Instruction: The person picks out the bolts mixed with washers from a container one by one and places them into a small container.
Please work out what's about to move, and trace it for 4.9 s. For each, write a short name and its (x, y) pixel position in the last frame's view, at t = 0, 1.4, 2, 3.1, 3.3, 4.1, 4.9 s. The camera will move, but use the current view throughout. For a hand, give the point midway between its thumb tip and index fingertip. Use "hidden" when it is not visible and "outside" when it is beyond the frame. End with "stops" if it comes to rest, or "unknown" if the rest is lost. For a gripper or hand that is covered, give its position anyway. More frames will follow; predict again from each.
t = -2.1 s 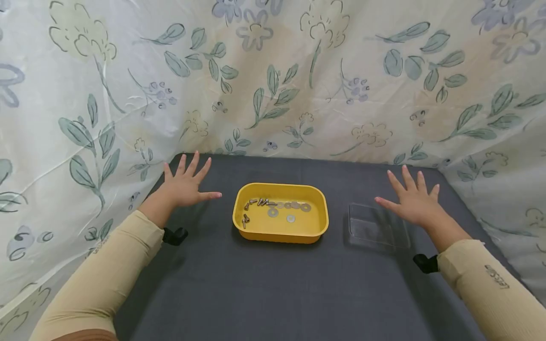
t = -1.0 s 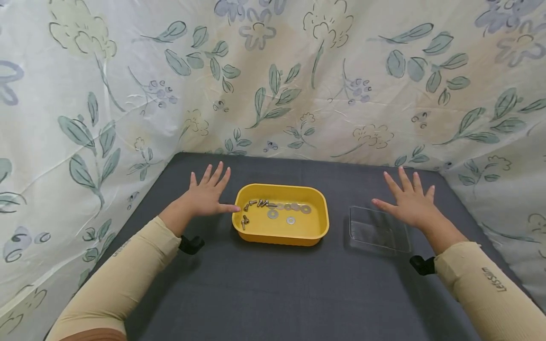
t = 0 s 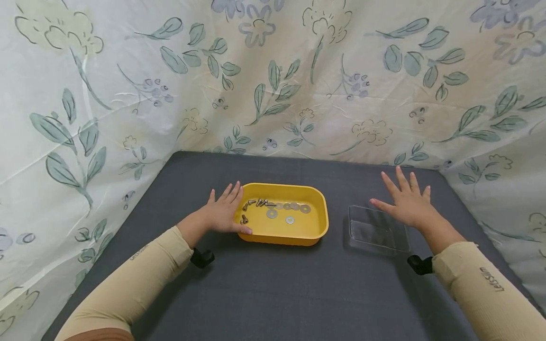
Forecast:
right hand: (380, 186) (358, 160) (329, 163) (283, 172) (280, 176) (273, 191) (272, 204)

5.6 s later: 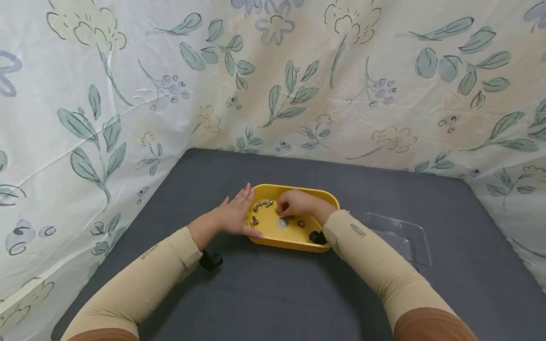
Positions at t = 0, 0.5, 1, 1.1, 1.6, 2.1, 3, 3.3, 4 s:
small metal bolt: hidden hidden hidden hidden hidden hidden hidden (284, 210) (295, 197)
right hand: (282, 216) (281, 218) (284, 218) (284, 219) (287, 222) (289, 221) (288, 219) (287, 213) (297, 200)

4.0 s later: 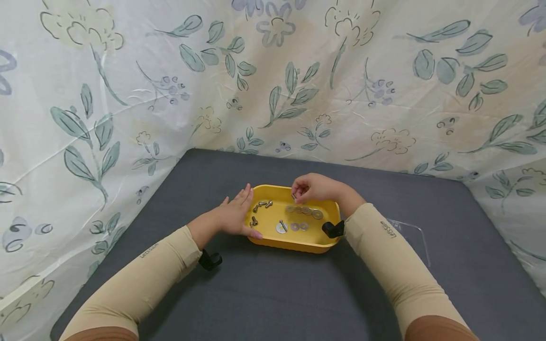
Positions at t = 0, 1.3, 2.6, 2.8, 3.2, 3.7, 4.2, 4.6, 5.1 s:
small metal bolt: (294, 198) (366, 202) (373, 221) (366, 247) (366, 247) (366, 247) (366, 247) (366, 247) hidden
right hand: (296, 200) (368, 205) (377, 222) (378, 221) (378, 218) (372, 204) (355, 190) (334, 185) (310, 185)

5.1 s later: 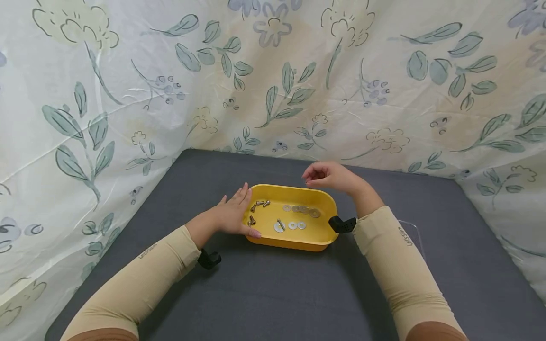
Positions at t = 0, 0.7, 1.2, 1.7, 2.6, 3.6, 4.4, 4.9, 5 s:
long metal bolt: (281, 224) (281, 224) (281, 224) (281, 224) (280, 225) (281, 214) (291, 194) (309, 185) (312, 184)
right hand: (307, 183) (289, 199) (284, 219) (282, 225) (281, 228) (286, 214) (293, 197) (310, 188) (315, 186)

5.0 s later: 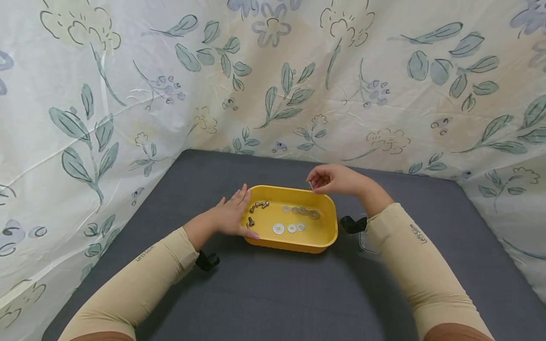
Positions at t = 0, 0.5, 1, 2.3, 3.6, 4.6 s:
long metal bolt: (311, 186) (335, 188) (360, 198) (376, 224) (365, 244) (365, 244)
right hand: (313, 188) (337, 190) (363, 202) (379, 225) (363, 205) (319, 189)

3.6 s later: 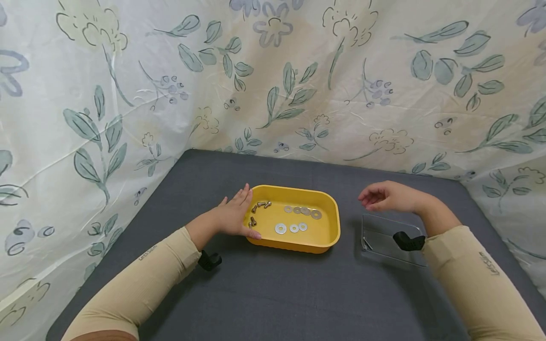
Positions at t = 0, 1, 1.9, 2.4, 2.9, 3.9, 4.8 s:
right hand: (365, 206) (321, 190) (283, 199) (275, 203) (272, 209) (267, 214) (261, 215)

